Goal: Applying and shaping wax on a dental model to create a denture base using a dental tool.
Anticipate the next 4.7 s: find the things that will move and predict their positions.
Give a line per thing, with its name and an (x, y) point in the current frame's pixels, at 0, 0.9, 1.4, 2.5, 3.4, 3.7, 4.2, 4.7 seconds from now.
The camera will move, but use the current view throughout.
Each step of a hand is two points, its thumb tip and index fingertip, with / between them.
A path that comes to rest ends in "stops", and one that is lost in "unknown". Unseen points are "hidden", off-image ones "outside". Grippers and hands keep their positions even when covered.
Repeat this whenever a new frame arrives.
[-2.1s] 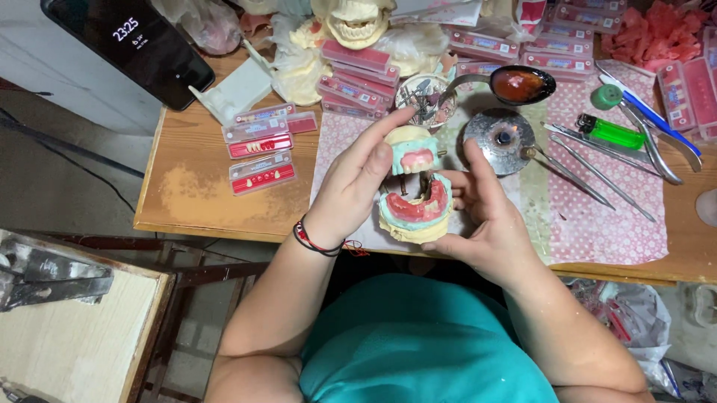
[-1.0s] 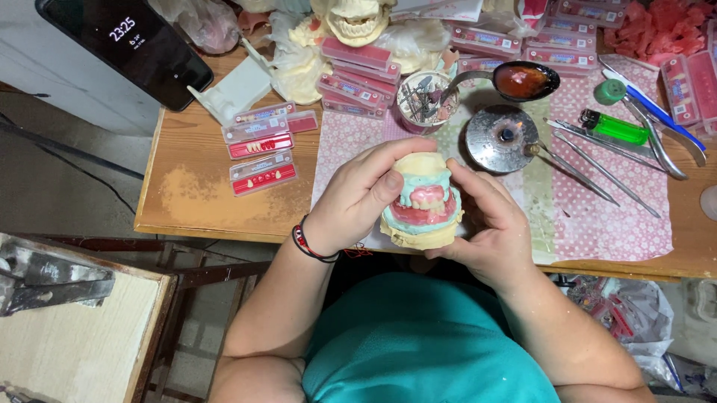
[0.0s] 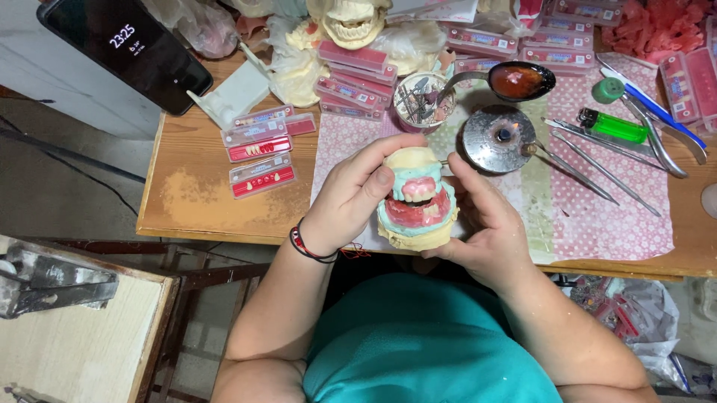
metal wax knife: (576, 175) (576, 175) (576, 175) (576, 175) (577, 174) (601, 166) (623, 118) (606, 116)
left hand: (390, 167)/(420, 138) (398, 281)/(383, 215) (437, 248)/(430, 197) (430, 245)/(432, 195) (407, 244)/(438, 181) (415, 237)/(436, 168) (423, 241)/(439, 168) (424, 243)/(435, 169)
right hand: (421, 252)/(457, 160) (454, 233)/(463, 192) (439, 211)/(445, 210) (440, 219)/(440, 213) (583, 187)/(593, 181) (613, 175)/(588, 155) (637, 110)/(611, 102) (621, 109)/(599, 104)

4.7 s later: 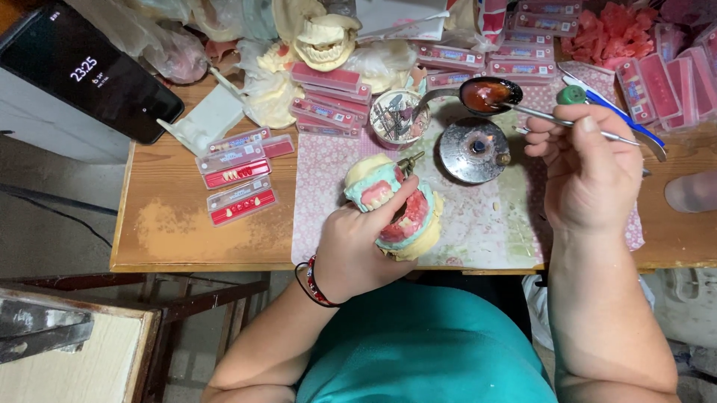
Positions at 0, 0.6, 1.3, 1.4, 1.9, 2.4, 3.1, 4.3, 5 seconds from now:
metal wax knife: (569, 123) (512, 220) (491, 255) (493, 255) (496, 255) (574, 125) (500, 228) (489, 263) (487, 258)
left hand: (409, 255)/(413, 182) (420, 252)/(414, 181) (422, 246)/(415, 181) (421, 246)/(415, 181) (419, 246)/(415, 182) (414, 249)/(415, 181) (415, 248)/(413, 179) (426, 244)/(412, 179) (420, 246)/(412, 179)
right hand: (582, 117)/(562, 112) (531, 222)/(509, 215) (503, 267)/(483, 255) (505, 265)/(484, 254) (510, 268)/(489, 256) (594, 119)/(569, 112) (522, 236)/(498, 224) (505, 278)/(481, 261) (500, 273)/(479, 256)

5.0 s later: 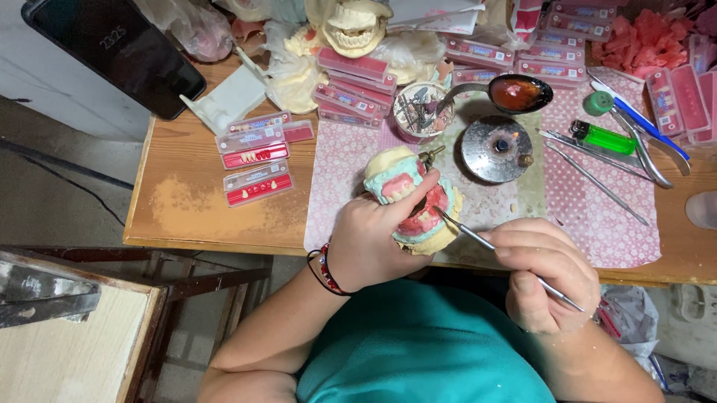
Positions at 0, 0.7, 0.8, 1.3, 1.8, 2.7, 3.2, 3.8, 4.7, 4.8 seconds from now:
metal wax knife: (510, 260) (577, 178) (579, 178) (584, 181) (581, 179) (560, 209) (493, 260) stops
right hand: (521, 276)/(499, 257) (586, 167)/(572, 163) (582, 167)/(569, 163) (582, 170)/(569, 162) (582, 169)/(568, 164) (562, 208)/(538, 193) (496, 273)/(470, 255) stops

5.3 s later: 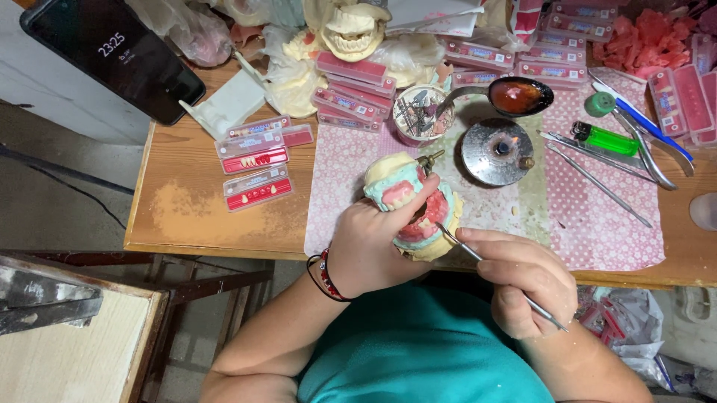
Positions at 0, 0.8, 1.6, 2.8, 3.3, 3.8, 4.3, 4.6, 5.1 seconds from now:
metal wax knife: (502, 276) (493, 284) (607, 142) (514, 253) (514, 259) (519, 255) (514, 268) (508, 278) (504, 281)
left hand: (433, 250)/(435, 180) (434, 247)/(436, 181) (441, 242)/(431, 171) (440, 240)/(428, 170) (443, 238)/(430, 170) (442, 239)/(429, 170) (443, 237)/(428, 170) (437, 238)/(428, 170) (439, 242)/(430, 170)
right hand: (509, 288)/(482, 272) (499, 297)/(471, 281) (618, 135)/(593, 130) (523, 263)/(506, 247) (518, 268)/(497, 251) (523, 261)/(504, 247) (521, 278)/(500, 261) (512, 293)/(493, 271) (508, 296)/(490, 275)

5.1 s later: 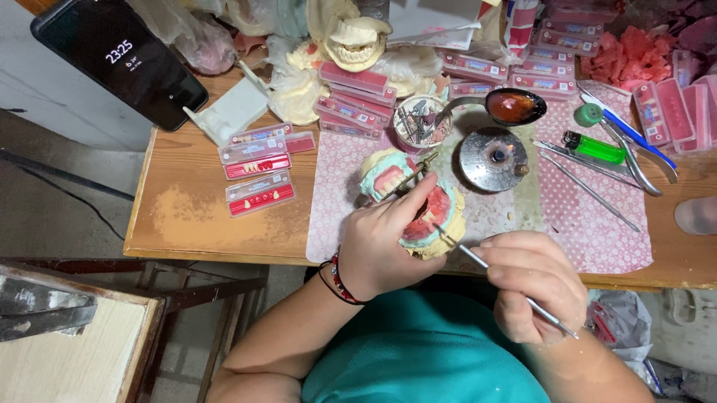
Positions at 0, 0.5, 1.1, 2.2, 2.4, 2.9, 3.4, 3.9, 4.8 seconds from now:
metal wax knife: (506, 281) (598, 161) (620, 169) (558, 190) stops
left hand: (440, 245)/(433, 176) (441, 246)/(438, 182) (434, 256)/(444, 190) (420, 255)/(441, 195) (424, 256)/(440, 195) (422, 255)/(441, 193) (410, 258)/(439, 192) stops
right hand: (510, 296)/(492, 275) (607, 158)/(595, 154) (604, 205)/(612, 146) (508, 218)/(504, 207) (526, 210)/(518, 201) (499, 215)/(500, 212) (445, 218)/(442, 218) (439, 218)/(433, 219) (437, 218)/(431, 218)

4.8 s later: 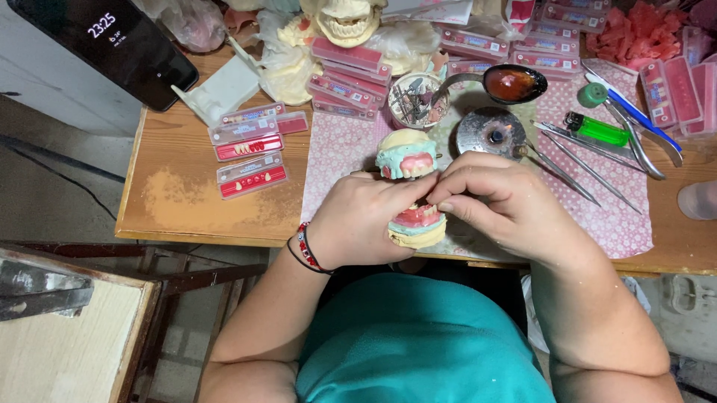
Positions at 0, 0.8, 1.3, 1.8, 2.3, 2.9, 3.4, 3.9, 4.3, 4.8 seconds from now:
hinged dental model with pink wax: (412, 188) (412, 188) (412, 189) (412, 190) (413, 190) (412, 190) (412, 189) (411, 190) (409, 191) (416, 203)
left hand: (412, 244)/(440, 174) (414, 243)/(440, 174) (415, 243)/(441, 175) (415, 243)/(441, 176) (414, 243)/(438, 179) (415, 243)/(440, 178) (416, 244)/(440, 178) (431, 264)/(425, 185) (382, 147)/(393, 100) (400, 174)/(427, 148)
right hand: (435, 202)/(429, 202) (435, 200)/(432, 205) (433, 201)/(431, 206) (434, 200)/(431, 204) (433, 202)/(434, 204) (433, 204)/(434, 204) (433, 203)/(434, 206) (474, 183)/(456, 173) (424, 257)/(454, 161) (425, 255)/(457, 165)

